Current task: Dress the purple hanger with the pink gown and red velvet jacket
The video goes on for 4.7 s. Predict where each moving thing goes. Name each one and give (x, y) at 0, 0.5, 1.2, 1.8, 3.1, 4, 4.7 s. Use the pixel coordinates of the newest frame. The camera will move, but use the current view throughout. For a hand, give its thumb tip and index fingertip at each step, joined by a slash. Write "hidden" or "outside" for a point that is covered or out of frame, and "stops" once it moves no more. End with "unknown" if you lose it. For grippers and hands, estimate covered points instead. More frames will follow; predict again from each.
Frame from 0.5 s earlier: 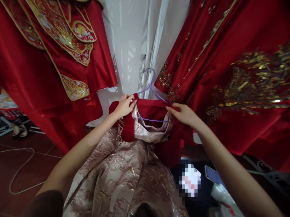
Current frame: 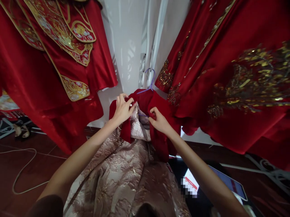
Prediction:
red velvet jacket: (150, 115) (143, 117) stops
left hand: (135, 104)/(133, 104) (141, 121)/(142, 116) (140, 122)/(140, 121) (140, 123)/(141, 123) (134, 125)/(134, 123) (126, 122)/(125, 121) (128, 125)/(128, 123)
right hand: (149, 118)/(151, 115) (145, 119)/(144, 116) (142, 120)/(142, 117) (143, 122)/(143, 118) (156, 139)/(158, 132) (134, 129)/(131, 126) (131, 123)/(128, 122)

